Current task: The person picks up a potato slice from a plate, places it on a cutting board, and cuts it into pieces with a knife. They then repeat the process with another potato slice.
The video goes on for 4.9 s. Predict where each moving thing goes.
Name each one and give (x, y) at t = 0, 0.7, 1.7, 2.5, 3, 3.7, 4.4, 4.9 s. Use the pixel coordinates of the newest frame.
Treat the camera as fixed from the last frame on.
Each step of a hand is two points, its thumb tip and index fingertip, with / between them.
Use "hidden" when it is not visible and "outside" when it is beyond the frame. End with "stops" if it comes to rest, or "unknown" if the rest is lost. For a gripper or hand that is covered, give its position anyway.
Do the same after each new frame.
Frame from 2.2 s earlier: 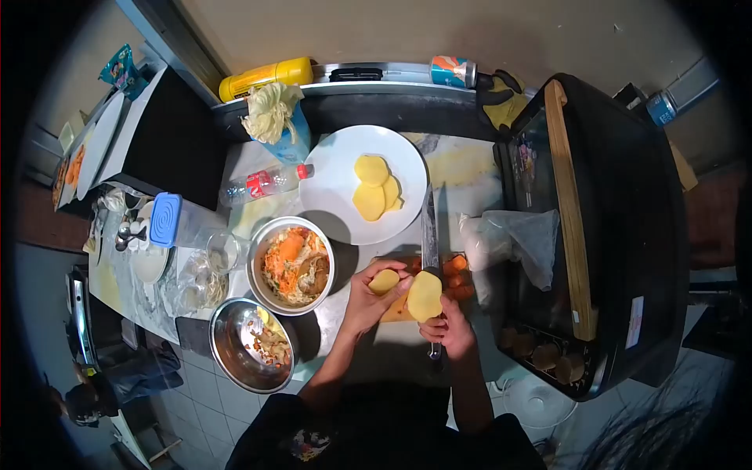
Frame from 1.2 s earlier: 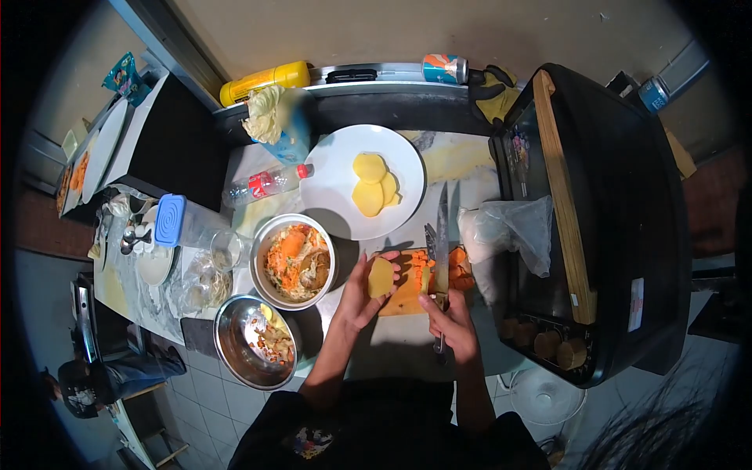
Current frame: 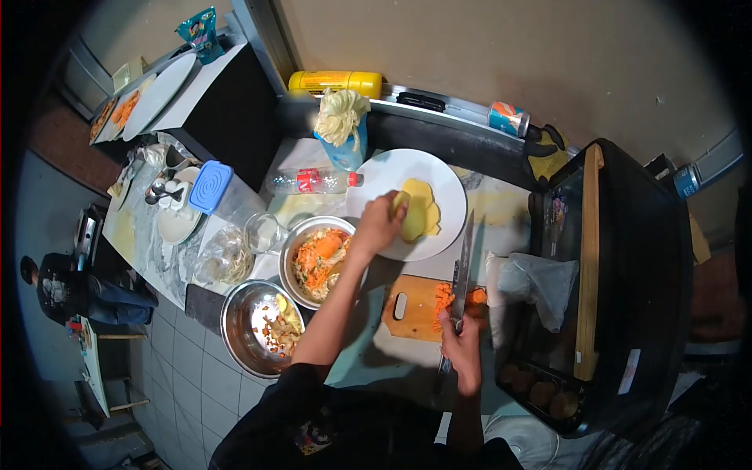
kitchen knife with silver handle: (462, 280) (451, 284) (453, 293) (441, 301) (424, 311) (413, 337) (426, 325) (424, 325)
thick peeled potato slice: (399, 203) (385, 177) (383, 188) (376, 198) (410, 247) (402, 290) (401, 306) (395, 305)
thin peeled potato slice: (402, 200) (389, 175) (402, 207) stops
left hand: (404, 202)/(401, 196) (387, 181)/(379, 175) (405, 203)/(383, 179) (363, 176)/(377, 175) (411, 241)/(414, 232) (398, 285)/(399, 279) (402, 309)/(404, 295) (400, 304)/(401, 302)
right hand: (442, 313)/(440, 318) (436, 321)/(438, 326) (437, 327)/(439, 332) (434, 329)/(428, 333) (416, 351)/(415, 357) (409, 366)/(407, 367) (419, 355)/(414, 363) (417, 355)/(411, 364)

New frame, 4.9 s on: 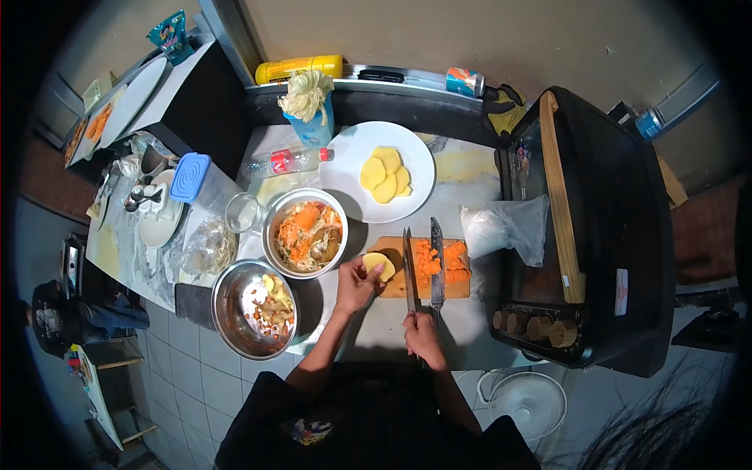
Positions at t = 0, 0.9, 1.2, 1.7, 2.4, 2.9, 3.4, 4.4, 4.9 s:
kitchen knife with silver handle: (410, 284) (398, 284) (404, 283) (417, 279) (416, 275) (413, 276) (412, 269) stops
thick peeled potato slice: (378, 266) (384, 264) (385, 264) (403, 265) stops
left hand: (383, 264)/(384, 263) (368, 252)/(384, 254) (368, 259)/(378, 257) (403, 266)/(407, 254) (396, 274)/(401, 248) (400, 277)/(406, 257) stops
right hand: (408, 315)/(404, 326) (396, 312)/(396, 323) (402, 311)/(399, 326) (410, 306)/(407, 318) (407, 304)/(408, 310) (409, 303)/(411, 313) (415, 297)/(405, 313) stops

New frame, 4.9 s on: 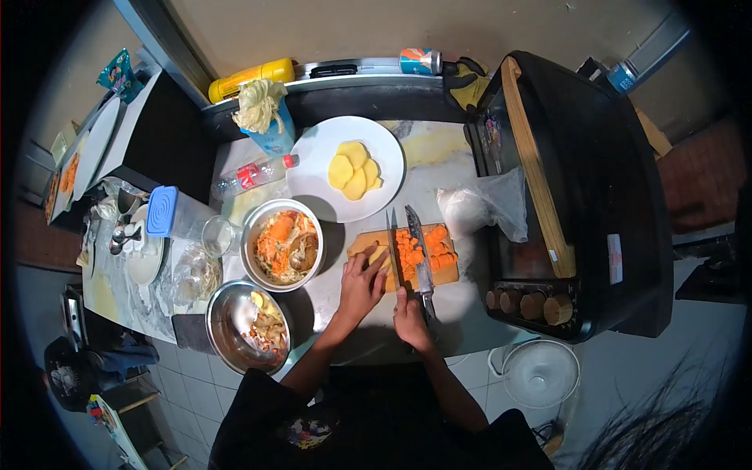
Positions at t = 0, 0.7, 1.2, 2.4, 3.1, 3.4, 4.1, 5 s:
kitchen knife with silver handle: (395, 261) (398, 272) (397, 275) (396, 271) (393, 272) (392, 271) (394, 273) (404, 286)
thick peeled potato slice: (380, 257) (379, 266) (380, 275) stops
left hand: (384, 273)/(387, 252) (387, 282)/(386, 261) (389, 288)/(386, 267) stops
right hand: (399, 290)/(396, 310) (408, 292)/(410, 319) (413, 295)/(417, 325) (417, 320)/(412, 280) (419, 326)/(408, 283) (420, 320)/(408, 278) (420, 318)/(404, 277) (434, 341)/(417, 297)

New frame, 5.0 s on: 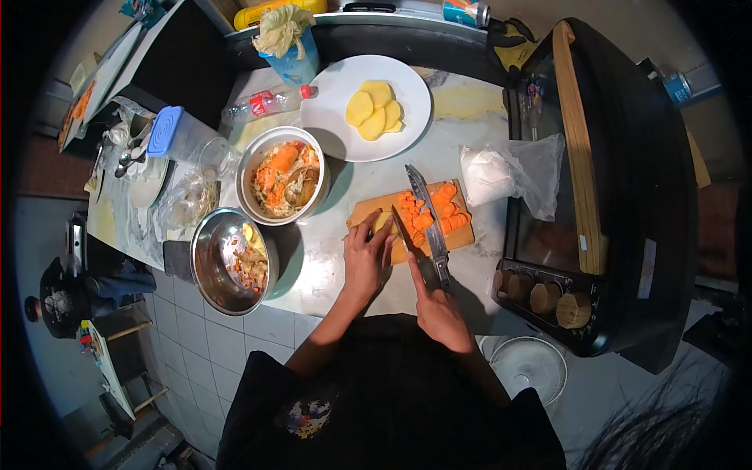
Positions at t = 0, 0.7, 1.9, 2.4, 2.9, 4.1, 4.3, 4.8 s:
kitchen knife with silver handle: (407, 243) (414, 266) (403, 241) (401, 239) (401, 240) (399, 235) (399, 237) (410, 268)
right hand: (427, 312)/(418, 258) (428, 330)/(422, 277) (418, 303)/(412, 250) (415, 302)/(409, 250) (414, 306)/(411, 251) (414, 300)/(408, 245) (413, 302)/(407, 248) (424, 326)/(416, 276)

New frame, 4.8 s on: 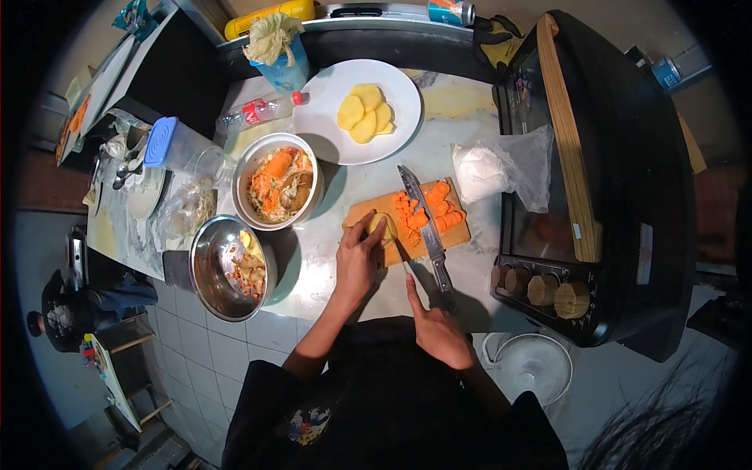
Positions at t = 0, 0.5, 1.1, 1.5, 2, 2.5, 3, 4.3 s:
kitchen knife with silver handle: (407, 268) (411, 273) (397, 243) (393, 243) (392, 242) (390, 240) (390, 247) (399, 277)
right hand: (423, 325)/(413, 275) (433, 339)/(425, 284) (418, 308)/(409, 252) (411, 307)/(403, 250) (404, 305)/(400, 250) (403, 298)/(397, 245) (404, 305)/(396, 254) (411, 332)/(409, 288)

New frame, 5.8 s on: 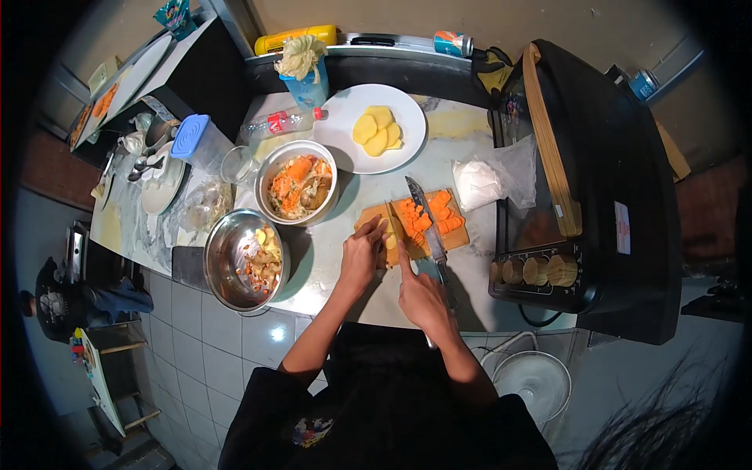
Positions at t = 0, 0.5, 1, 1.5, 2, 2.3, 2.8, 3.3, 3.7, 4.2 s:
kitchen knife with silver handle: (398, 239) (393, 237) (391, 235) (392, 237) (395, 252) (399, 267) (405, 278) (399, 259) (394, 242) (398, 259)
right hand: (408, 287)/(406, 243) (404, 287)/(401, 242) (402, 284)/(398, 237) (401, 287)/(397, 239) (405, 304)/(399, 256) (408, 324)/(403, 276) (416, 331)/(413, 287) (409, 312)/(405, 268) (405, 290)/(401, 245) (409, 309)/(404, 264)

